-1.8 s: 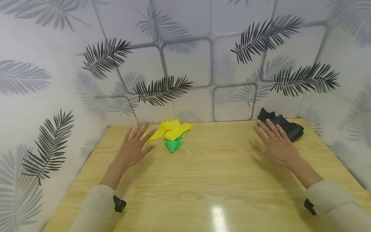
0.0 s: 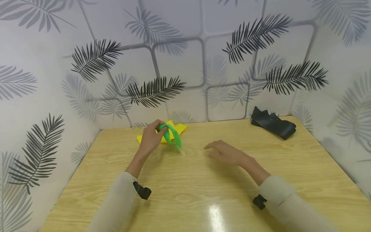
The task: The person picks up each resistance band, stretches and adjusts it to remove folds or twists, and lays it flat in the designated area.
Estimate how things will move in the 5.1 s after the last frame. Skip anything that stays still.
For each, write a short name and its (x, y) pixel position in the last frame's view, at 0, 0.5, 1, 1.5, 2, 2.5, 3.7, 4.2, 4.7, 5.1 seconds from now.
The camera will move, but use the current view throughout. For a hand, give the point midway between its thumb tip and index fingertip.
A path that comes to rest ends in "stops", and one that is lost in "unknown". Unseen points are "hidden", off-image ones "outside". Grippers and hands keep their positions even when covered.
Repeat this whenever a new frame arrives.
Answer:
green resistance band: (173, 133) (177, 131) (175, 145) (173, 148) (169, 160) (168, 169) (165, 183) stops
yellow resistance band: (180, 129) (180, 129) (180, 129) (180, 129) (180, 129) (180, 129) (180, 129) (180, 129) (180, 129) (176, 136)
left hand: (170, 127) (176, 125) (175, 127) (172, 127) (171, 131) (168, 135) (167, 147) (167, 146) (170, 137) (172, 134)
right hand: (205, 148) (185, 150) (174, 156) (171, 166) (167, 183) (166, 197) (164, 218) (170, 224) (178, 194) (193, 166)

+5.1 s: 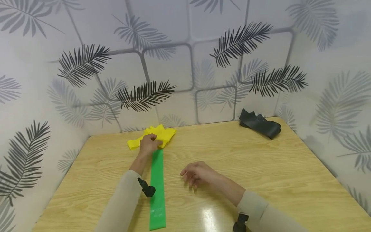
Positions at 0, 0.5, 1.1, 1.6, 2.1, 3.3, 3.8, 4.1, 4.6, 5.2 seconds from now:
yellow resistance band: (165, 136) (168, 131) (180, 133) (180, 135) (177, 137) (173, 157) (174, 173) (175, 179) (172, 182) (172, 181)
left hand: (163, 138) (167, 123) (179, 118) (178, 113) (178, 118) (170, 125) (173, 135) (173, 143) stops
right hand: (184, 168) (187, 161) (184, 142) (179, 146) (176, 151) (176, 187) (178, 205) (179, 211) (177, 216) (182, 223)

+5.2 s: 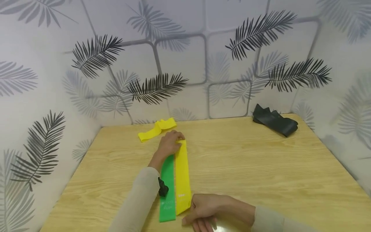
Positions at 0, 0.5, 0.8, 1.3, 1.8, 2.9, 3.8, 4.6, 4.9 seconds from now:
yellow resistance band: (157, 128) (157, 128) (157, 128) (160, 131) (162, 126) (172, 125) (202, 128) stops
left hand: (184, 139) (180, 132) (153, 125) (148, 137) (156, 117) (173, 95) (196, 97) stops
right hand: (192, 217) (198, 218) (199, 192) (200, 170) (199, 169) (189, 140) (198, 128) (200, 129) (196, 131)

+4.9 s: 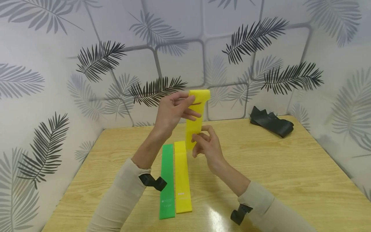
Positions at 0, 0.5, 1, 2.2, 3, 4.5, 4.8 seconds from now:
yellow resistance band: (195, 122) (194, 124) (196, 127) (202, 131) (198, 127) (196, 140) (193, 147)
left hand: (196, 98) (194, 98) (192, 110) (206, 136) (200, 110) (199, 112) (197, 112)
right hand: (195, 131) (196, 133) (206, 124) (205, 113) (200, 133) (198, 161) (196, 175)

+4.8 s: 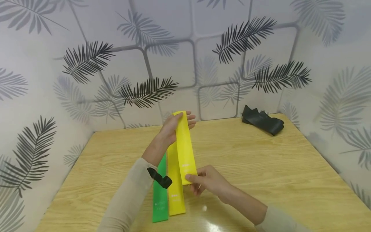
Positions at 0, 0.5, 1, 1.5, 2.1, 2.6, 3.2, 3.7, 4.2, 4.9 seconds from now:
yellow resistance band: (185, 148) (184, 155) (190, 163) (192, 172) (190, 179) (190, 177) stops
left hand: (188, 113) (186, 114) (189, 124) (188, 135) (186, 137) stops
right hand: (188, 176) (190, 189) (195, 195) (197, 202) (197, 209) (197, 209) (199, 208) (206, 209) (219, 178) (256, 130)

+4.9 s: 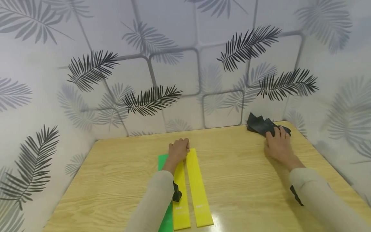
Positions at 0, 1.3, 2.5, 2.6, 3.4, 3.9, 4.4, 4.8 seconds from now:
black resistance band: (267, 126) (271, 128) (236, 142) (233, 144) (227, 137) (228, 149) (223, 147) (221, 151)
left hand: (189, 147) (190, 147) (220, 144) (222, 142) (204, 117) (212, 120) (209, 115) (207, 116)
right hand: (262, 137) (280, 117) (236, 119) (233, 119) (224, 131) (217, 135) (216, 141) (217, 153)

